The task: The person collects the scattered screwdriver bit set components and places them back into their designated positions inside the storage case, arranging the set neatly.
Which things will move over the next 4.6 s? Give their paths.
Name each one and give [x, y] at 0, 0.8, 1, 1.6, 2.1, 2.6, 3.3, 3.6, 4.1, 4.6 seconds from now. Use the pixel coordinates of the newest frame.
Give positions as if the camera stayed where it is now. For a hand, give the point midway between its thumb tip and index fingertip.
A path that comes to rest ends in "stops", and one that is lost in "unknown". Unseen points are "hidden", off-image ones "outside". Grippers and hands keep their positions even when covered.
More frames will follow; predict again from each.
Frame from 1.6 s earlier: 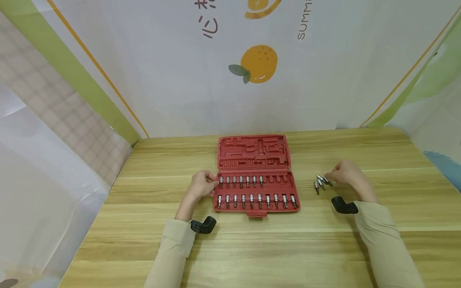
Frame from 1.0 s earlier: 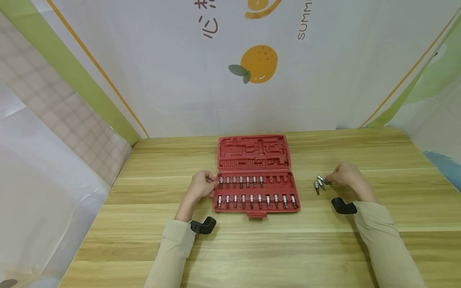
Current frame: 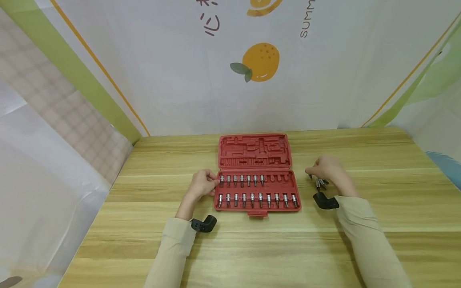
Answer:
silver screwdriver bit socket: [310, 175] [285, 175] [280, 176] [269, 179] stops
right hand: [310, 173] [285, 172] [279, 173] [268, 176] [265, 175] [267, 176] [269, 177] [277, 173] [293, 174] [312, 175]

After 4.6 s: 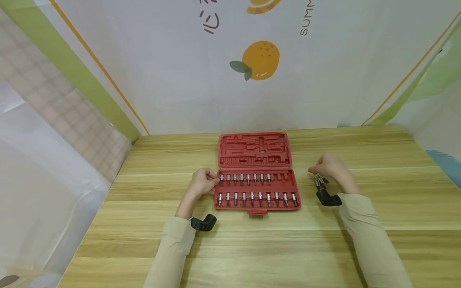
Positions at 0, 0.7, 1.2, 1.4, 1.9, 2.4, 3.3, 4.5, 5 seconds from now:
silver screwdriver bit socket: [323, 178] [323, 178] [325, 178] [326, 178] [318, 177] [302, 174] [280, 175] [276, 179] [276, 179]
right hand: [312, 173] [324, 176] [326, 176] [327, 175] [318, 172] [302, 170] [281, 172] [274, 174] [275, 175]

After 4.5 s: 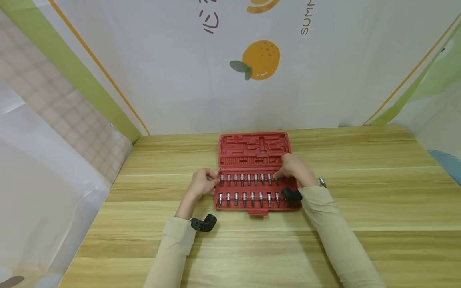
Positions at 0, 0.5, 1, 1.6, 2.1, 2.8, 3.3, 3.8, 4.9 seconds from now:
silver screwdriver bit socket: [323, 182] [323, 182] [323, 182] [323, 182] [323, 184] [324, 183] [316, 178] [303, 176] [283, 178]
right hand: [275, 174] [276, 175] [298, 174] [321, 176] [324, 180] [325, 178] [316, 173] [302, 173] [282, 174]

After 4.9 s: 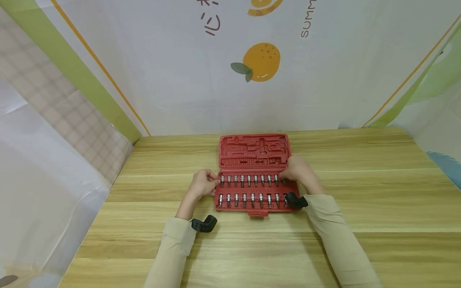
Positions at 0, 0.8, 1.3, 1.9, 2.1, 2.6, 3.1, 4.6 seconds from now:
right hand: [282, 175] [281, 172] [297, 176] [318, 181] [321, 183] [321, 185] [316, 178] unknown

